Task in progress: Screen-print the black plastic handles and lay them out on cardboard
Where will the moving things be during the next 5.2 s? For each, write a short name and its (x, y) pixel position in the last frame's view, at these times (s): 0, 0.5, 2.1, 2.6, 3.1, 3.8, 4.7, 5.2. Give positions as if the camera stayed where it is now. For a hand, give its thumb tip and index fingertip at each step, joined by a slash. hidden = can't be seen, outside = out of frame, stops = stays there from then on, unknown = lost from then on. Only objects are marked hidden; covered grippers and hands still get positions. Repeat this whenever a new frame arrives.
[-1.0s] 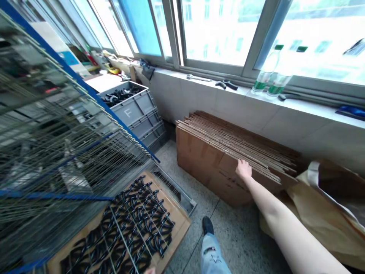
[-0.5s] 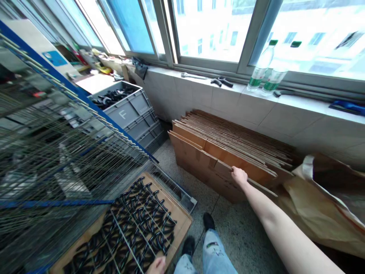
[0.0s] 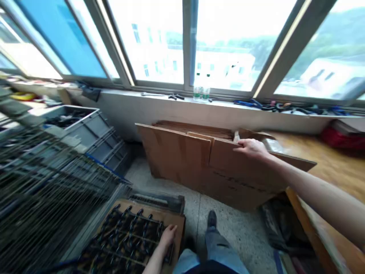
large flattened cardboard sheet: (208, 169) (252, 161) (307, 194) stops
right hand: (234, 149)/(237, 148) outside unknown

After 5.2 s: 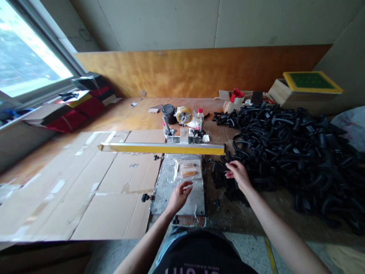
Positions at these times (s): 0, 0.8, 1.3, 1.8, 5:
yellow-edged printing screen frame: (165, 148) (165, 148) (162, 168) (165, 173) (183, 148)
curved black plastic handle: (229, 161) (184, 168) hidden hidden (184, 168)
left hand: (191, 186)/(193, 185) (140, 166)/(145, 162) (130, 152)/(147, 157) (136, 160)/(148, 162) (135, 141)/(149, 147)
right hand: (227, 163)/(229, 165) (179, 173)/(180, 163) unknown

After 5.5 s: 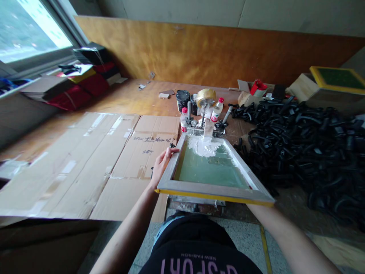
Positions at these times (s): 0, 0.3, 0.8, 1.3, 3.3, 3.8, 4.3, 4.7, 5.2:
yellow-edged printing screen frame: (208, 167) (215, 153) (203, 174) (204, 173) (218, 136) (206, 171) (203, 172) (203, 173) hidden
small ink-stained squeegee: (209, 129) (209, 129) (206, 139) (202, 156) (208, 122) (208, 122) (203, 158) (203, 159) (208, 125)
curved black plastic handle: (187, 165) (175, 168) (154, 175) stops
curved black plastic handle: hidden hidden hidden hidden (210, 160) (145, 177) stops
left hand: (171, 150)/(179, 153) (169, 137)/(179, 140) (180, 168)/(176, 161) (180, 168)/(177, 162) (164, 138)/(169, 143) (173, 160)/(178, 159) (179, 171)/(177, 164) (179, 170)/(177, 164) unknown

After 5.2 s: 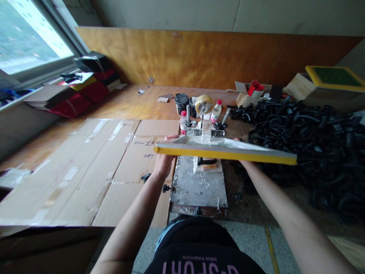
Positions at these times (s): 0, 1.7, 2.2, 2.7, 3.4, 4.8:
yellow-edged printing screen frame: hidden (219, 140) (204, 175) (204, 174) (212, 159) (218, 140)
small ink-stained squeegee: (206, 129) (206, 129) (205, 139) (203, 159) (208, 128) (208, 128)
right hand: (228, 143)/(228, 142) (207, 165)/(205, 162) (208, 144)/(207, 136) (209, 163)/(206, 165) (228, 135)/(228, 130) (242, 170)/(242, 163)

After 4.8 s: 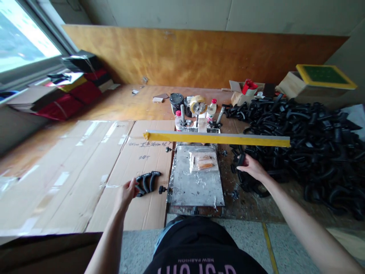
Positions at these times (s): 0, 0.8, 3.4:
yellow-edged printing screen frame: (213, 139) (205, 165) (225, 135)
curved black plastic handle: (240, 161) hidden (124, 196)
right hand: (237, 168)/(237, 162) (225, 149)/(223, 149) (237, 166)/(237, 165)

